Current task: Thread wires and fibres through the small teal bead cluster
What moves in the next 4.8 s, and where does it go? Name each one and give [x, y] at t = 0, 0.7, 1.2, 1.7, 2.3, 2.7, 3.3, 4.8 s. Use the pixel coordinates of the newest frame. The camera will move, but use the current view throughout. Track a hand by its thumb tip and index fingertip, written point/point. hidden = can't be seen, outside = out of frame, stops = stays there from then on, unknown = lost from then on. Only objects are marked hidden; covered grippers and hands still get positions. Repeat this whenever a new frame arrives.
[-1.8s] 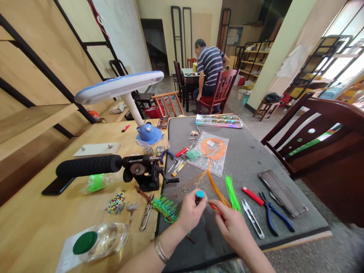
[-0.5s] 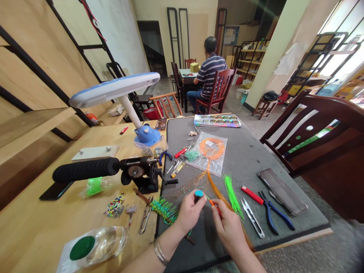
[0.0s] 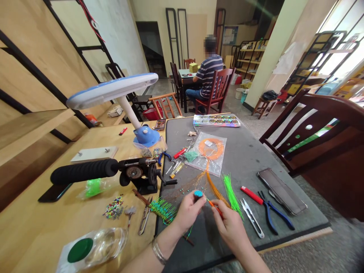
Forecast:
teal bead cluster: [198, 194] [203, 203] [218, 223] [213, 218] [205, 208] [203, 206] [200, 200] [208, 209]
orange-handled needle tool: [217, 209] [230, 219] [245, 245] [237, 238] [223, 228] stops
blue-handled pliers: [272, 211] [272, 211] [272, 211] [272, 211] [272, 211] [268, 208] [236, 230] [247, 232]
left hand: [208, 197]/[204, 201] [215, 211]/[214, 206] [230, 234]/[232, 232] [225, 227]/[226, 229] [217, 215]/[217, 218] [217, 212]/[216, 217] [215, 207]/[214, 210] [219, 216]/[218, 218]
right hand: [214, 208]/[209, 206] [228, 219]/[222, 216] [236, 239]/[228, 238] [234, 236]/[227, 238] [231, 220]/[227, 211] [266, 212]/[274, 205] [233, 234]/[231, 217] [238, 227]/[237, 219]

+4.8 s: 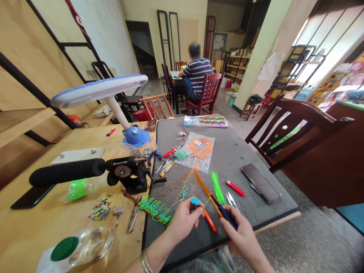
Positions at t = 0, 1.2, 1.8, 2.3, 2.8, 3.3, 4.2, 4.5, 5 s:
teal bead cluster: [195, 202] [191, 197] [194, 200] [194, 198] [190, 195] [193, 196] [195, 199] stops
blue-handled pliers: [225, 215] [254, 199] stops
red lighter: [235, 189] [235, 189] [235, 189] [235, 189] [233, 187] [221, 202] [211, 205] [211, 205] [216, 200]
left hand: [205, 207]/[204, 209] [205, 201]/[202, 205] [206, 206]/[203, 207] [206, 203]/[204, 209] [201, 198]/[199, 202] [201, 198]/[201, 202] [203, 200]/[204, 205] stops
right hand: [222, 216]/[222, 210] [223, 211]/[223, 207] [206, 211]/[206, 218] [215, 205]/[214, 215] [234, 195]/[233, 191] [220, 189]/[218, 201] [211, 193]/[209, 209] [211, 192]/[208, 209] [217, 188]/[211, 204]

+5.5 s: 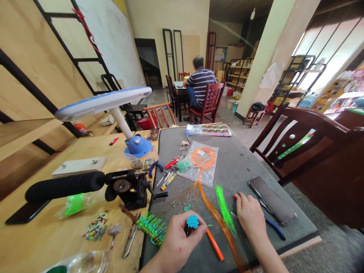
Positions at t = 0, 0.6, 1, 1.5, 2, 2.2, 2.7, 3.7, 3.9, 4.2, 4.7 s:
teal bead cluster: [192, 222] [197, 219] [196, 219] [193, 217] [193, 219] [192, 219] [193, 220] [189, 230] [178, 230] [154, 238] [148, 238]
red lighter: [235, 197] [243, 202] stops
left hand: [207, 225]/[204, 234] [202, 220]/[202, 228] [205, 224]/[204, 223] [205, 222]/[204, 223] [206, 226]/[204, 224] [204, 226]/[203, 223] [204, 226]/[202, 227] [195, 237]/[193, 243] [186, 236]/[185, 242] [164, 235]/[170, 236] [160, 239]/[164, 235]
right hand: [237, 196]/[239, 194] [212, 223]/[204, 216] [212, 221]/[207, 221] [210, 224]/[204, 221] [209, 226]/[204, 225] [210, 226]/[206, 227] [208, 226]/[203, 226] [204, 237]/[198, 237] [199, 241]/[194, 243] [194, 255]/[188, 261] [186, 264]/[181, 262]

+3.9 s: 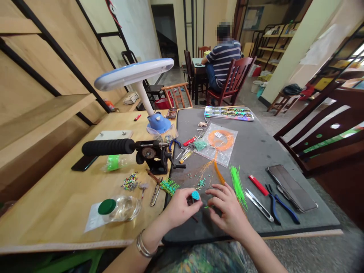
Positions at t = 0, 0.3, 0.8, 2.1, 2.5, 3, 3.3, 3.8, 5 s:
teal bead cluster: [196, 196] [176, 197] [170, 196] hidden hidden [232, 180] [231, 180] [223, 178] [230, 184]
red lighter: [258, 186] [258, 186] [258, 186] [258, 186] [258, 186] [258, 186] [258, 186] [255, 182] [251, 181]
left hand: [202, 201]/[201, 205] [184, 197]/[188, 198] [180, 198]/[183, 197] [235, 187]/[231, 187] [234, 186]/[231, 187] [235, 187]/[232, 189] [239, 188]/[234, 189] [236, 184]/[229, 187] [242, 192]/[235, 193]
right hand: [213, 207]/[208, 208] [208, 217]/[203, 220] [201, 221]/[197, 219] [256, 205]/[252, 202] [257, 204]/[252, 202] [256, 204]/[252, 202] [255, 201]/[250, 200] [257, 184]/[256, 182] [243, 176]/[240, 181]

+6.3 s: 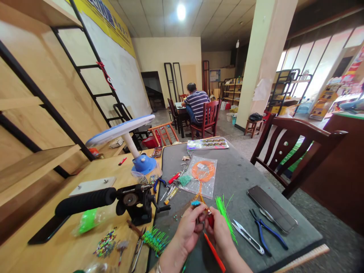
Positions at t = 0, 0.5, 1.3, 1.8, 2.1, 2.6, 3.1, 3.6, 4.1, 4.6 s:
red lighter: [210, 219] [209, 219] [209, 218] [209, 219] [211, 220] [210, 219] [209, 220] [209, 219] [214, 218] [238, 210]
left hand: [206, 204]/[204, 210] [205, 203]/[203, 208] [206, 203]/[204, 207] [205, 204]/[203, 208] [206, 205]/[204, 211] [206, 205]/[203, 211] [206, 205]/[203, 209] [206, 204]/[202, 209] [203, 205]/[204, 209] [201, 210]/[202, 213]
right hand: [210, 204]/[206, 222] [210, 204]/[205, 226] [209, 203]/[203, 223] [209, 204]/[204, 222] [209, 204]/[203, 224] [210, 205]/[203, 225] [208, 204]/[203, 223] [208, 205]/[202, 224] [215, 202]/[207, 223] [238, 209]/[239, 210]

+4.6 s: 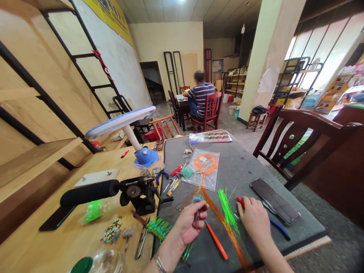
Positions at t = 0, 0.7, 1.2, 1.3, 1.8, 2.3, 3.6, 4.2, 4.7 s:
teal bead cluster: [197, 199] [194, 205] [188, 212] [188, 213] [181, 219] [181, 220] [178, 224] [184, 228] [190, 232]
left hand: [204, 202]/[204, 205] [202, 208]/[202, 211] [196, 216]/[198, 219] [196, 217]/[198, 220] [188, 221]/[190, 225] [189, 223]/[189, 226] [187, 228]/[190, 233] [194, 234]/[196, 239] [202, 237]/[203, 242]
right hand: [240, 202]/[242, 203] [217, 225]/[215, 223] [215, 238]/[214, 241] [219, 235]/[217, 236] [211, 235]/[211, 237] [207, 242]/[209, 245] [240, 246]/[240, 249] [234, 250]/[236, 257] [227, 255]/[229, 264]

